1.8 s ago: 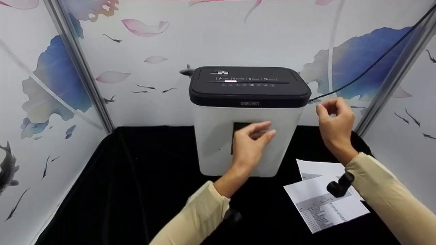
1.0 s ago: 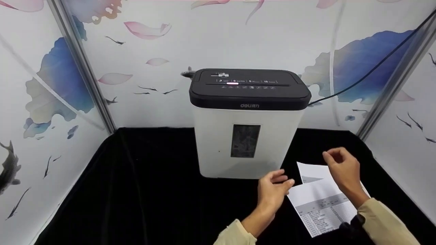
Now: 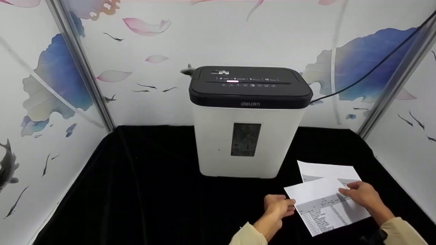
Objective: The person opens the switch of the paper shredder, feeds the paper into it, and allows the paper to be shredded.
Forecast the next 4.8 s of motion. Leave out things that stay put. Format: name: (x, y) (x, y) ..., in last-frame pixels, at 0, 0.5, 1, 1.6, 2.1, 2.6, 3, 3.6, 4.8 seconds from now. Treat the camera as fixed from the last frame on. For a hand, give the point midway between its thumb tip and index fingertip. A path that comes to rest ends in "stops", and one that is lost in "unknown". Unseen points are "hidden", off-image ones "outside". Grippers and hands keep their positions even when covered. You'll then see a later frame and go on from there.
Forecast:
printed table sheet with gray band: (327, 205) (327, 207) (325, 206) (319, 199) (310, 193) (294, 184) (283, 177) (267, 164) hidden
left hand: (294, 198) (298, 200) (296, 199) (290, 192) (276, 185) (262, 177) (251, 169) (233, 154) unknown
right hand: (345, 187) (347, 192) (347, 194) (346, 185) (337, 180) (324, 172) (317, 170) (306, 159) unknown

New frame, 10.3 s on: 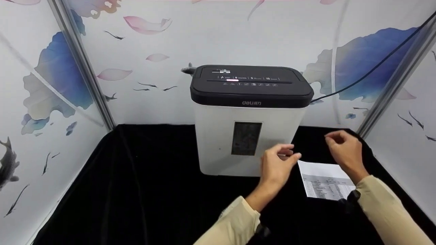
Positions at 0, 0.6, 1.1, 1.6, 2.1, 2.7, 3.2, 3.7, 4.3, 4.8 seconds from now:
printed table sheet with gray band: (331, 181) (331, 181) (333, 181) (332, 181) (331, 184) (330, 182) (331, 182) (333, 181) (331, 179) (322, 174)
left hand: (300, 150) (304, 174) (305, 183) (308, 186) (307, 188) (300, 188) (300, 186) (301, 185) (293, 183) (282, 178)
right hand: (328, 137) (339, 166) (355, 179) (360, 186) (361, 185) (362, 186) (364, 186) (366, 184) (365, 182) (357, 176)

